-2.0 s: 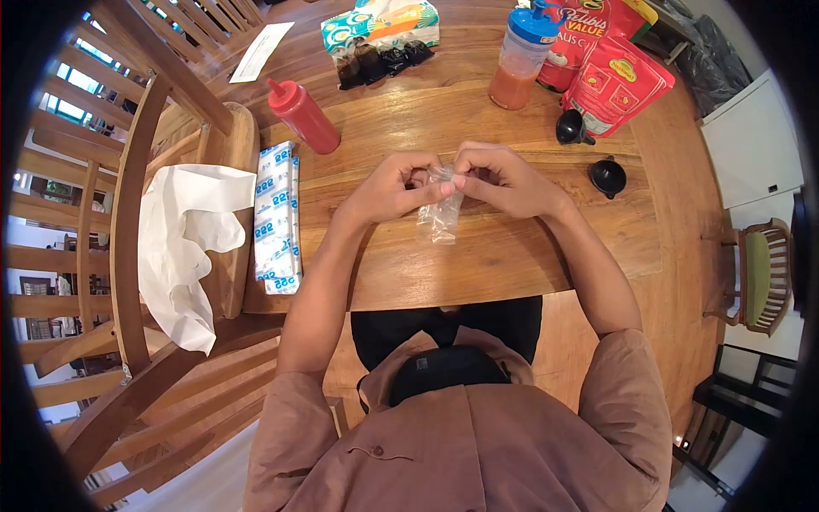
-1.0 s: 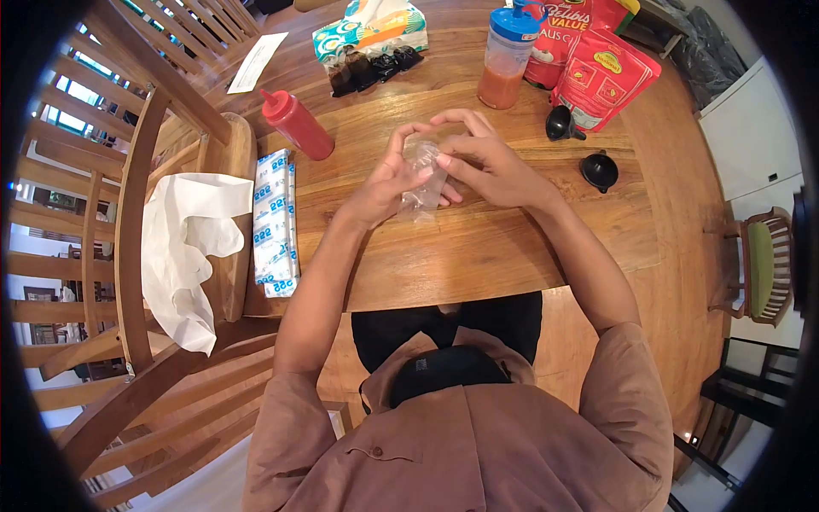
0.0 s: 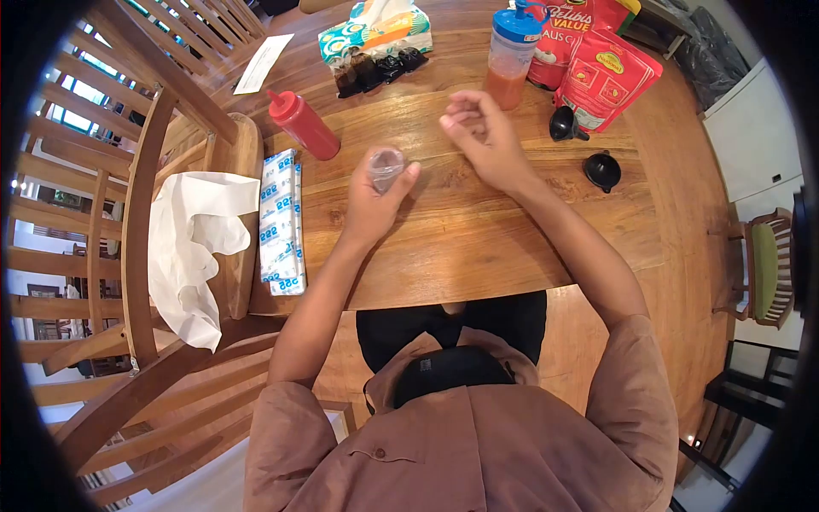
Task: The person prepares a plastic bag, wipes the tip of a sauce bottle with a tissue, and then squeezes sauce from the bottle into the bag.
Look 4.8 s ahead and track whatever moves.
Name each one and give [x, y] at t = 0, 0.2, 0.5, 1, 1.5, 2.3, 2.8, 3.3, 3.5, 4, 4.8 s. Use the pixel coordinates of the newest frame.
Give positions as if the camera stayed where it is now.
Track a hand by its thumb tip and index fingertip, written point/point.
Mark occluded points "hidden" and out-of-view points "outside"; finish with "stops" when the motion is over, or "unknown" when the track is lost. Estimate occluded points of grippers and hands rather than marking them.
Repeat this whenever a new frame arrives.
small clear plastic bag: [385, 170] [381, 183] [377, 183] [379, 181] [391, 167] [411, 176] [411, 188] [412, 192] [413, 196] [431, 177] [439, 183]
red squeeze sauce bottle: [305, 125] [305, 125] [305, 125] [328, 99] [453, 132] [458, 152] [454, 128] [434, 124] [434, 113] [438, 86] [446, 94]
left hand: [416, 163]/[403, 159] [409, 173]/[399, 169] [401, 172]/[395, 170] [410, 174]/[396, 171] [415, 164]/[407, 161] [435, 185]/[426, 183] [418, 163]/[431, 169] [421, 174]/[427, 185] [425, 178]/[431, 187] [425, 147]/[456, 148] [435, 149]/[448, 153]
right hand: [445, 119]/[454, 92] [386, 138]/[395, 97] [313, 147]/[320, 86] [310, 116]/[320, 78] [455, 158]/[453, 108] [475, 158]/[449, 136] [471, 126]/[441, 125] [463, 119]/[422, 78] [443, 115]/[403, 47] [431, 73]/[422, 74] [461, 72]/[433, 78]

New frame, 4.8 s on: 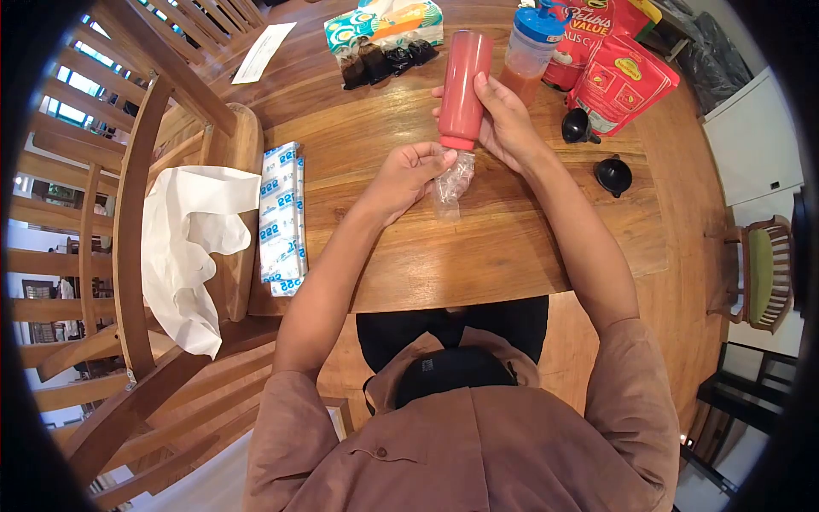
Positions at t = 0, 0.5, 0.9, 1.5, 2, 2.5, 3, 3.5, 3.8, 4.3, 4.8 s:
small clear plastic bag: [452, 183] [451, 188] [456, 188] [440, 179] [444, 190] [439, 197] [443, 194] [434, 189] [440, 168] [438, 158] [435, 156]
red squeeze sauce bottle: [465, 91] [463, 94] [465, 94] [464, 93] [461, 96] [461, 97] [466, 94] [461, 85] [461, 64] [450, 55] [439, 55]
left hand: [450, 148]/[462, 152] [461, 158]/[460, 154] [459, 158]/[458, 155] [454, 160]/[461, 157] [456, 159]/[461, 156] [443, 160]/[455, 157] [434, 148]/[463, 153] [435, 150]/[444, 143] [439, 132]/[449, 133] [450, 124]/[451, 116] [440, 123]/[437, 113]
right hand: [482, 68]/[449, 72] [473, 74]/[455, 70] [459, 79]/[453, 72] [454, 78]/[474, 60] [454, 72]/[476, 59] [441, 83]/[461, 70] [463, 69]/[456, 78] [451, 74]/[451, 67] [453, 49]/[450, 47] [446, 41]/[435, 44] [429, 41]/[425, 42]

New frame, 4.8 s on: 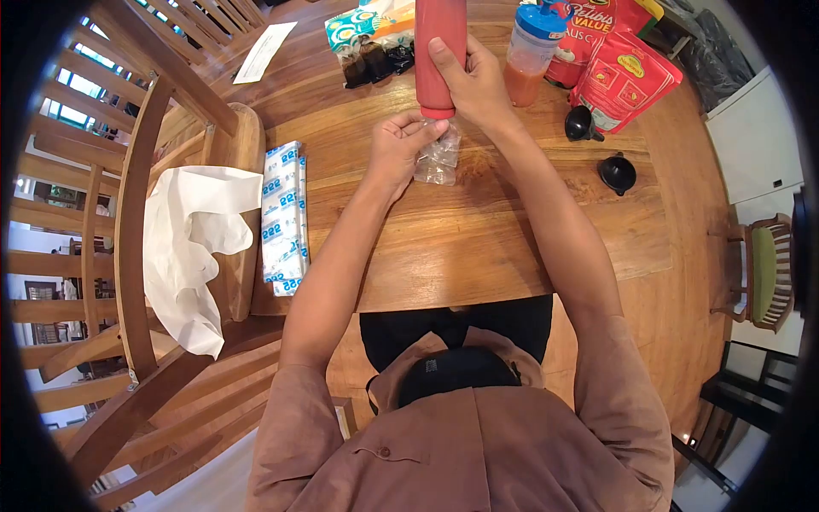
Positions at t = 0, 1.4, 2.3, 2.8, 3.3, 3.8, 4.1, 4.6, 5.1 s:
left hand: [443, 121]/[439, 111] [425, 109]/[444, 115] [434, 122]/[442, 116] [431, 121]/[440, 117] [437, 126]/[438, 115] [441, 131]/[441, 111] stops
right hand: [430, 39]/[426, 40] [450, 33]/[439, 40] [444, 38]/[438, 38] [441, 43]/[438, 39] [438, 44]/[436, 42] [442, 45]/[440, 40] [437, 48]/[436, 41] [435, 50]/[433, 42] [431, 54]/[433, 44]

